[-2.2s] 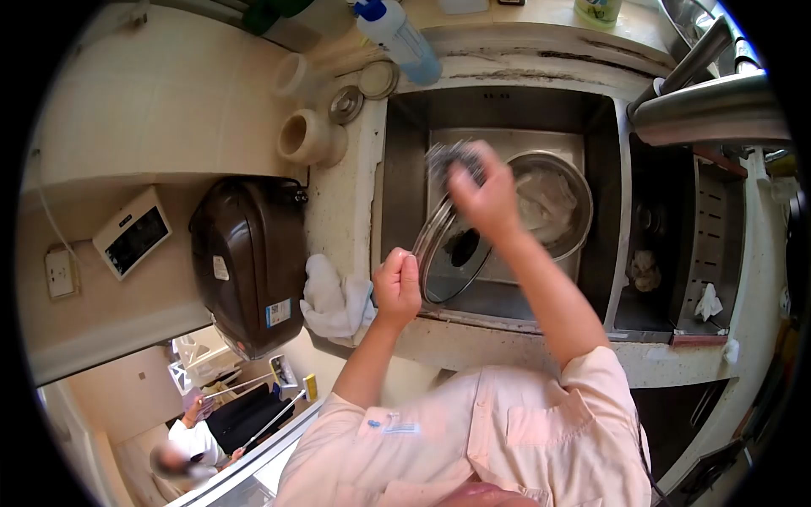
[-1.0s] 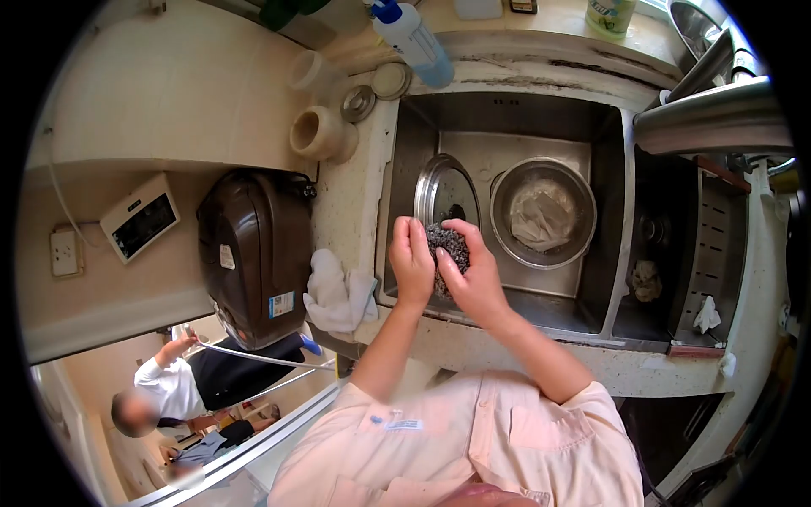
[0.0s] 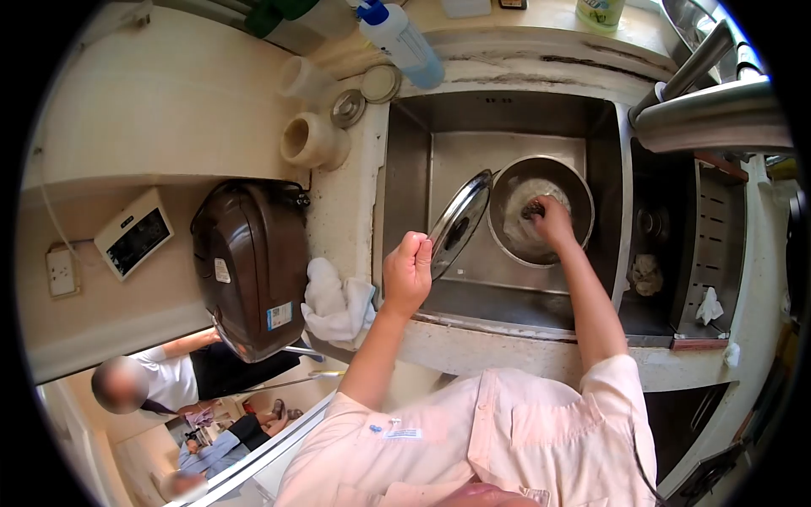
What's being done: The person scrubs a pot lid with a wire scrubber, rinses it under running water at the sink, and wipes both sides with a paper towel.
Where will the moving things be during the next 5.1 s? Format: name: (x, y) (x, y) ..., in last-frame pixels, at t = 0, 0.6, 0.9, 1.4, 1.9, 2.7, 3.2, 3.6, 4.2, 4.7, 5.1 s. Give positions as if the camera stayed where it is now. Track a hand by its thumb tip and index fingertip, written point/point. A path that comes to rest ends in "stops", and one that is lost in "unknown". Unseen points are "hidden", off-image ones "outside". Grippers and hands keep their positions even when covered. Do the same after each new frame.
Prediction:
glass pot lid with steel rim: (459, 226) (467, 249) (465, 252) (467, 256) (473, 259) (471, 259) (458, 252) (451, 235) (471, 232) (446, 223) (460, 222)
steel wire scrubber: (533, 210) (517, 187) (513, 198) (508, 189) (462, 218) (451, 223) (499, 182) (495, 169) (492, 157) (531, 205) (537, 219)
left hand: (428, 240)/(427, 246) (423, 248)/(421, 259) (422, 244)/(421, 259) (413, 254)/(414, 265) (419, 249)/(419, 261) (417, 250)/(418, 261) (428, 233)/(424, 246) (422, 218)/(422, 236) (441, 226)/(437, 245) (435, 223)/(418, 240) (451, 229)/(432, 241)
right hand: (535, 216)/(533, 203) (511, 194)/(509, 180) (503, 214)/(491, 186) (488, 208)/(485, 194) (464, 225)/(458, 209) (458, 230)/(450, 215) (486, 186)/(485, 179) (532, 213)/(537, 209) (477, 163)/(483, 154) (529, 217)/(530, 199) (453, 235)/(454, 224)

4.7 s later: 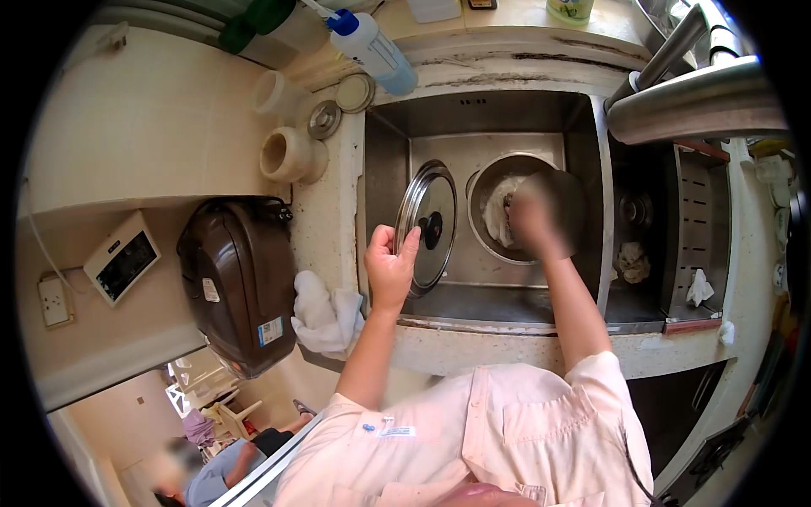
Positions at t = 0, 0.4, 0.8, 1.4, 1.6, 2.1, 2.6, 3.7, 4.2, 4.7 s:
glass pot lid with steel rim: (427, 228) (440, 227) (435, 234) (424, 253) (417, 249) (415, 241) (426, 232) (417, 236) (420, 242) (429, 236)
steel wire scrubber: (512, 203) (519, 216) (519, 216) (519, 216) (519, 216) (531, 205) (467, 225) (485, 193) (478, 218) (410, 268)
left hand: (416, 229)/(400, 247) (432, 234)/(414, 248) (434, 242)/(413, 253) (410, 247)/(399, 267) (380, 243)/(387, 262) (367, 232)/(381, 248) (376, 224)/(392, 237) (351, 256)/(367, 269) (351, 249)/(368, 240) (361, 244)/(377, 237)
right hand: (510, 215)/(511, 198) (434, 240)/(434, 229) (438, 234)/(434, 238) (315, 404)/(285, 388) (376, 315)/(375, 309) (534, 217)/(530, 205) (477, 239)/(484, 220) (486, 195)/(494, 180) (477, 227)/(475, 210) (421, 279)/(414, 249)

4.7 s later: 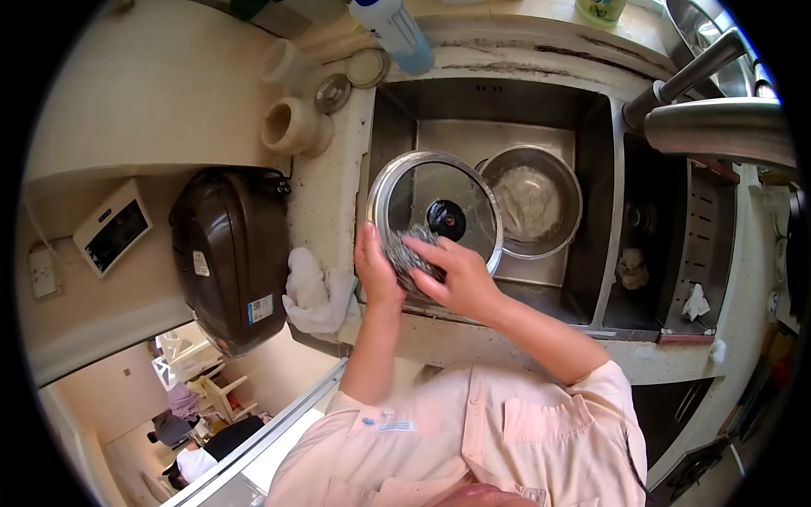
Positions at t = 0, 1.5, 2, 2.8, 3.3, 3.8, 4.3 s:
glass pot lid with steel rim: (435, 222) (475, 199) (426, 201) (439, 205) (435, 215) (424, 226) (485, 239)
steel wire scrubber: (413, 253) (514, 199) (541, 186) (416, 230) (466, 189) (526, 199) hidden
left hand: (362, 224)/(380, 218) (436, 245)/(406, 221) (404, 236)/(403, 217) (419, 246)/(417, 227) (413, 256)/(412, 239) (402, 269)/(398, 252) (453, 276)/(451, 254)
right hand: (424, 265)/(419, 234) (536, 217)/(517, 200) (528, 190)/(540, 181) (423, 247)/(423, 226) (461, 195)/(471, 184) (521, 196)/(536, 189) (681, 130)/(706, 132)

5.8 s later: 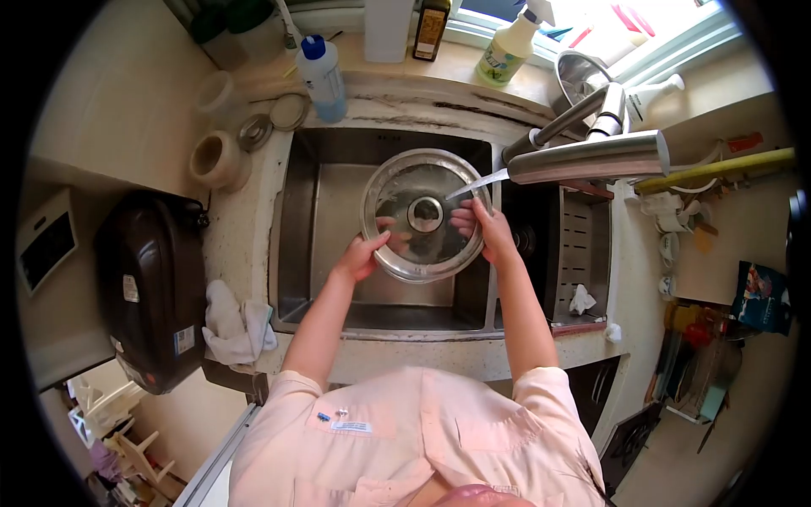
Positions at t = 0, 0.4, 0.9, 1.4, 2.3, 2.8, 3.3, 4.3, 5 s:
glass pot lid with steel rim: (426, 214) (444, 193) (417, 186) (444, 196) (413, 206) (449, 197) (425, 220) (403, 228) (341, 257)
white paper towel: (612, 332) (612, 332) (612, 332) (612, 332) (612, 332) (612, 332) (612, 332) (609, 331) (457, 186)
left hand: (385, 230)/(389, 221) (385, 179)/(391, 185) (370, 202)/(369, 197) (384, 208)/(391, 209) (353, 211)/(368, 198) (381, 196)/(404, 207) (389, 234)/(399, 240) (382, 221)/(383, 224) (317, 255)/(323, 252)
right hand: (477, 200)/(467, 202) (499, 197)/(479, 199) (479, 181)/(467, 189) (504, 201)/(492, 202) (490, 211)/(472, 204) (526, 190)/(507, 196) (476, 204)/(461, 217) (614, 330)/(618, 329) (479, 179)/(462, 171)

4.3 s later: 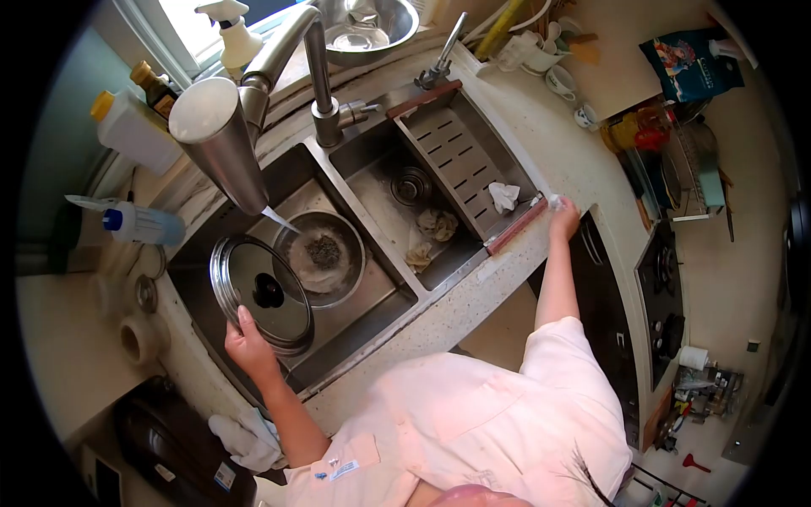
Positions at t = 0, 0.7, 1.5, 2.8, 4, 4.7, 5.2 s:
glass pot lid with steel rim: (262, 294) (250, 346) (251, 339) (252, 362) (257, 418) (249, 415) (247, 413)
white paper towel: (555, 202) (269, 225) (269, 232) (319, 256) hidden hidden hidden
left hand: (240, 306)/(248, 302) (233, 359)/(238, 351) (233, 349)/(244, 349) (237, 366)/(249, 371) (238, 422)/(252, 419) (231, 418)/(240, 410) (229, 416)/(239, 411)
right hand: (558, 199)/(562, 194) (287, 199)/(271, 204) (264, 199)/(264, 211) (323, 227)/(320, 240) (298, 269)/(323, 311) (266, 277)/(302, 323) (256, 283)/(296, 331)

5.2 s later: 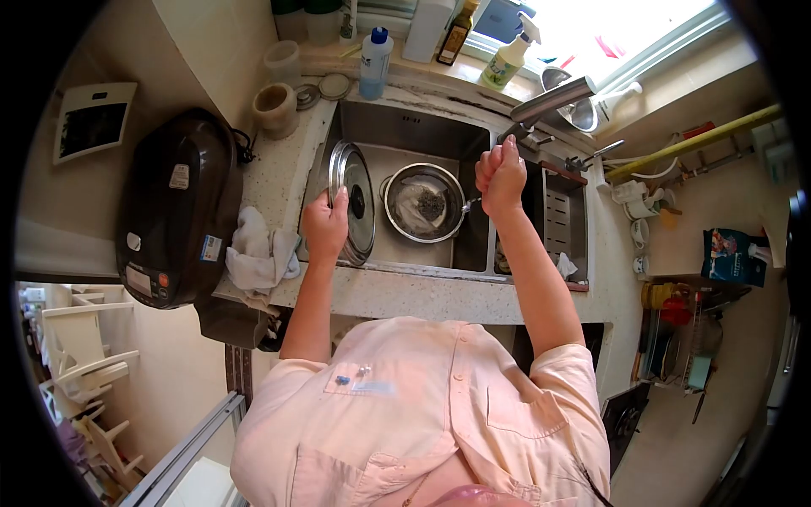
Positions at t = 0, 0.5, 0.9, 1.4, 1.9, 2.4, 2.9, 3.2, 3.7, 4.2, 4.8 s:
glass pot lid with steel rim: (352, 203) (352, 189) (378, 180) (487, 276) (549, 375) (557, 391) (570, 412) (566, 414) (561, 416) (573, 417) (592, 395)
white paper towel: hidden (445, 206) (452, 202) (566, 361) (556, 428) (558, 433) (592, 395) (578, 409) (591, 420) (595, 437) (573, 434)
left hand: (342, 188)/(343, 198) (337, 183)/(337, 191) (345, 167)/(352, 178) (440, 246)/(451, 243) (558, 358)/(558, 354) (567, 372)/(552, 375) (567, 399)/(569, 397) (568, 410)/(554, 403) (571, 400)/(562, 398) (592, 392)/(585, 390) (597, 350)/(591, 356)
right hand: (512, 135)/(503, 169) (433, 204)/(443, 205) (457, 198)/(452, 198) (587, 356)/(570, 353) (570, 433)/(570, 422) (568, 434)/(569, 435) (577, 409)/(590, 398) (602, 398)/(595, 397) (600, 406)/(592, 407) (610, 415)/(603, 415) (605, 434)/(601, 423)

